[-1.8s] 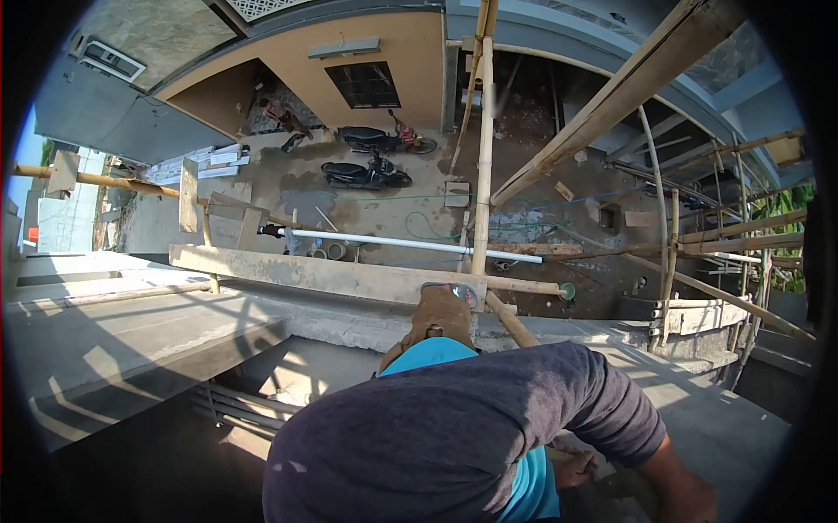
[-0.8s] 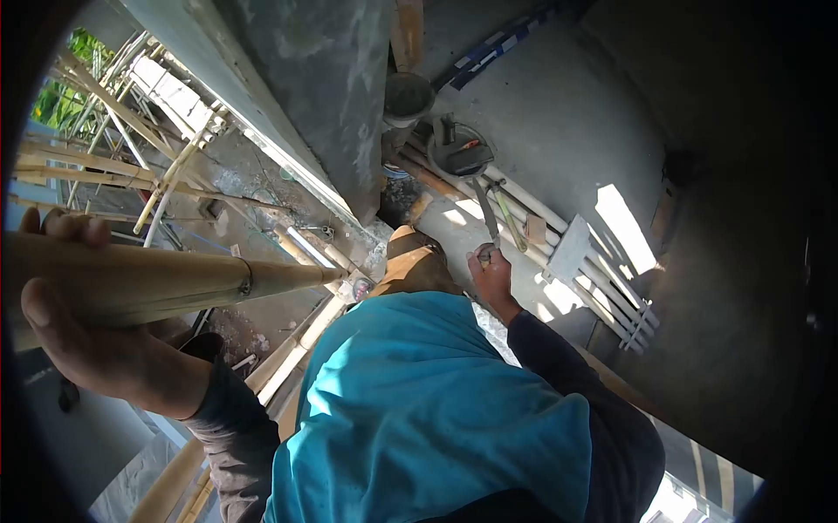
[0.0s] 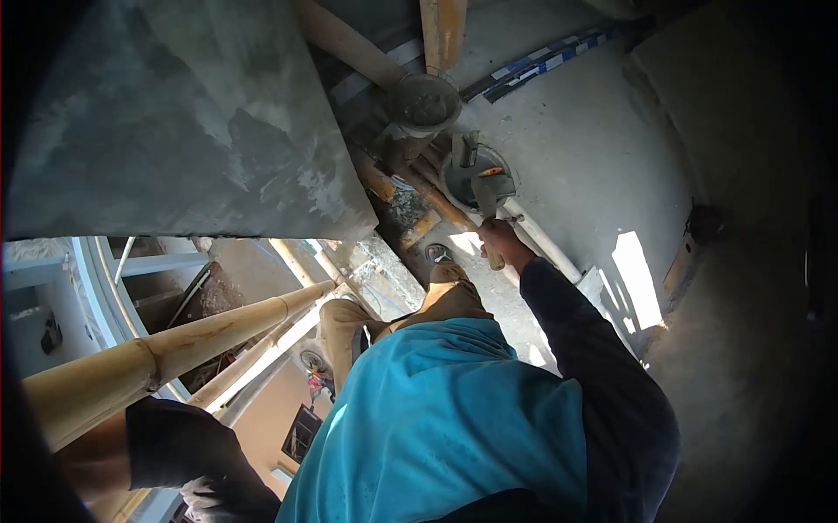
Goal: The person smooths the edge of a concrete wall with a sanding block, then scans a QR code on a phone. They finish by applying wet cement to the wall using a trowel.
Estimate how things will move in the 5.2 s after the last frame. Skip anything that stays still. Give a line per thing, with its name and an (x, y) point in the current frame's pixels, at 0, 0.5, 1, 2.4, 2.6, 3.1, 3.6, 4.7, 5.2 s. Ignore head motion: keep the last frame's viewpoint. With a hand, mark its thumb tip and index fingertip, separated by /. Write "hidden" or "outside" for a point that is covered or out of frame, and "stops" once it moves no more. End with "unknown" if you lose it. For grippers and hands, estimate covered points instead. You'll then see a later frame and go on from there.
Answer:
dark rectangular sanding block: (498, 187) (498, 187) (476, 177) (495, 179) (474, 193) (306, 319) (104, 262) (39, 261) (205, 244)
wooden-handled trowel: (488, 216) (461, 205) stops
right hand: (476, 229)/(479, 231) (460, 205)/(461, 196) (477, 182)/(476, 166) (498, 194)/(482, 151) (499, 220)/(457, 159) (449, 122)/(397, 43) (281, 244)/(240, 228) (297, 273)/(259, 244) (297, 271)/(259, 246)

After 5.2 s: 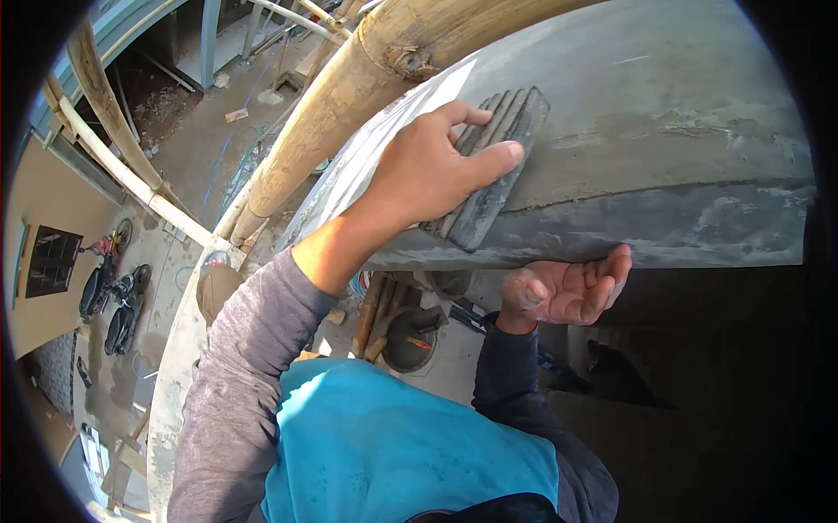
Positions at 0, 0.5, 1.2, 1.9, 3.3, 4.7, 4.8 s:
dark rectangular sanding block: (492, 167) (428, 196) (500, 174) (596, 113) (713, 140) hidden hidden
left hand: (512, 159)/(474, 125) (448, 184)/(422, 157) (486, 198)/(502, 140) (589, 128)/(598, 83) (689, 167)/(711, 119) unknown
right hand: (545, 288)/(614, 283) (542, 288)/(613, 279) (543, 284)/(614, 278) (574, 309)/(644, 301) (579, 269)/(658, 273) (589, 262)/(665, 266) (589, 265)/(667, 267)

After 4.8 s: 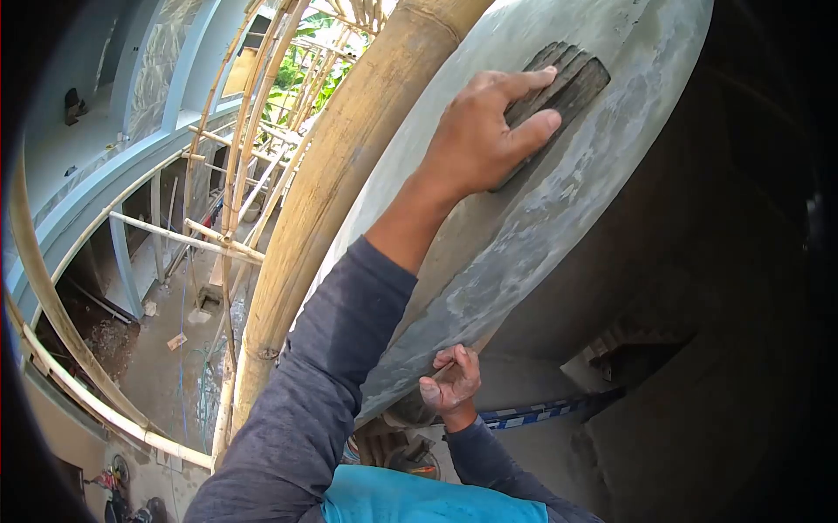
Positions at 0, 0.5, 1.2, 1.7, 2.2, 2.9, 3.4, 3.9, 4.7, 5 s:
dark rectangular sanding block: (550, 107) (446, 177) (501, 126) (465, 165) (453, 186) (419, 255) (375, 306) (426, 251) (387, 311) (358, 320)
left hand: (551, 124)/(535, 77) (458, 166)/(438, 138) (516, 110)/(486, 78) (487, 157)/(466, 117) (474, 161)/(445, 126) (430, 238)/(404, 205) (391, 291)/(369, 257) (427, 270)/(430, 216) (385, 338)/(385, 290) (360, 335)/(354, 289)
right hand: (415, 375)/(460, 345) (415, 374)/(455, 344) (413, 377)/(458, 339) (415, 374)/(455, 341) (417, 377)/(457, 342) (420, 382)/(464, 341) (431, 395)/(475, 353) (450, 402)/(491, 359) (460, 409)/(496, 372) (453, 421)/(484, 386)

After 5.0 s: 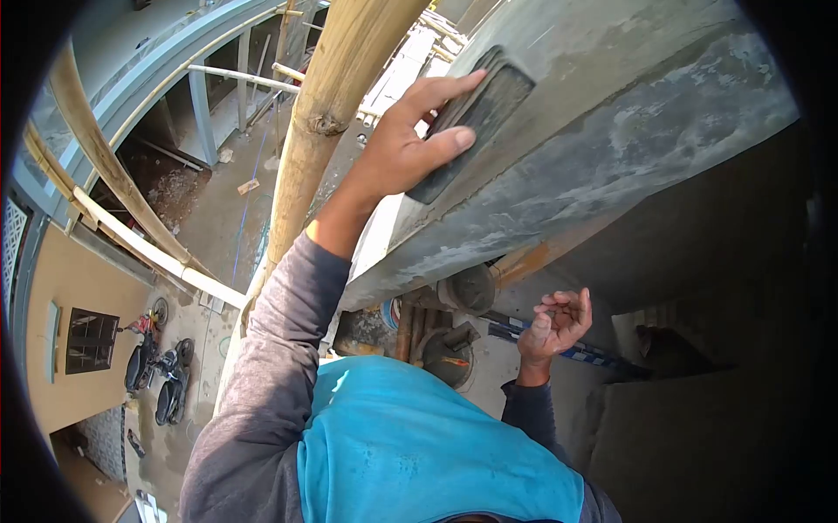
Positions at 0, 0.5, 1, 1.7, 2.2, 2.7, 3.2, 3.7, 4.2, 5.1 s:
dark rectangular sanding block: (471, 122) (379, 244) (406, 208) hidden (696, 4) (514, 321) (493, 377) (460, 373) (446, 365) (641, 273)
left hand: (469, 141)/(475, 82) (389, 235)/(388, 203) (413, 208)/(418, 168) unknown
right hand: (538, 317)/(586, 286) (522, 331)/(564, 298) (498, 327)/(539, 292) (548, 318)/(591, 300) (554, 324)/(590, 309) (549, 333)/(516, 310) (500, 391)/(495, 389) (456, 379)/(456, 374) (446, 373)/(452, 364) (685, 346)/(653, 298)

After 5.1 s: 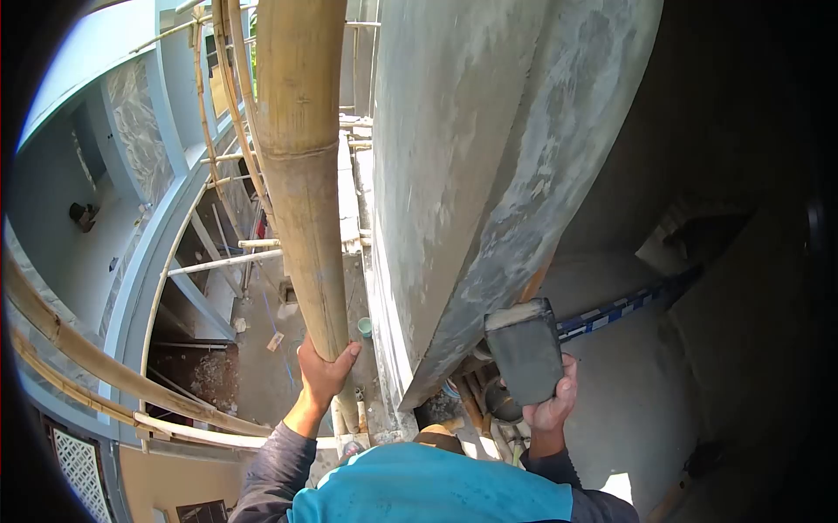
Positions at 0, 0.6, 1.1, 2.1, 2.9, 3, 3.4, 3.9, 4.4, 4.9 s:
dark rectangular sanding block: (525, 350) (390, 314) (396, 283) (417, 195) outside outside outside (483, 48) (380, 249) (322, 274)
left hand: (353, 340)/(341, 331) (338, 322)/(366, 307) (363, 205)/(373, 190) (430, 203)/(415, 148) outside outside outside (499, 55)/outside (381, 265)/(366, 223) (313, 271)/(310, 254)
right hand: (569, 376)/(548, 350) (406, 339)/(407, 328) (402, 335)/(404, 301) (589, 238)/(559, 214) (581, 242)/(563, 223) (579, 243)/(564, 226) (578, 241)/(561, 223) (579, 244)/(565, 227) (587, 245)/(572, 227) (506, 367)/(508, 361)

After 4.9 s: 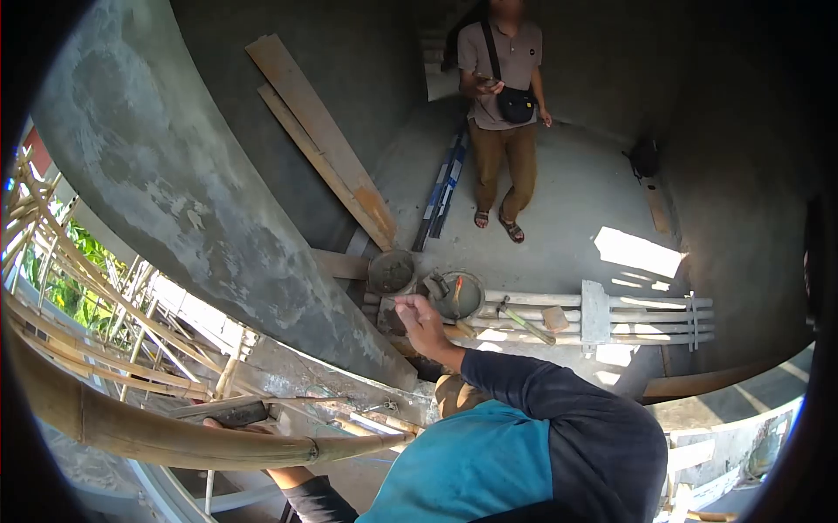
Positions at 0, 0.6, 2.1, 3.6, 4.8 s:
dark rectangular sanding block: (223, 413) (234, 416) (263, 403) (268, 405) (270, 403)
left hand: (213, 421)/(203, 410) (221, 421)/(223, 407) (242, 408)/(254, 395) stops
right hand: (402, 304)/(399, 297) (434, 379)/(431, 379) (476, 337)/(468, 334) (479, 331)/(472, 329) (479, 329)/(472, 327)

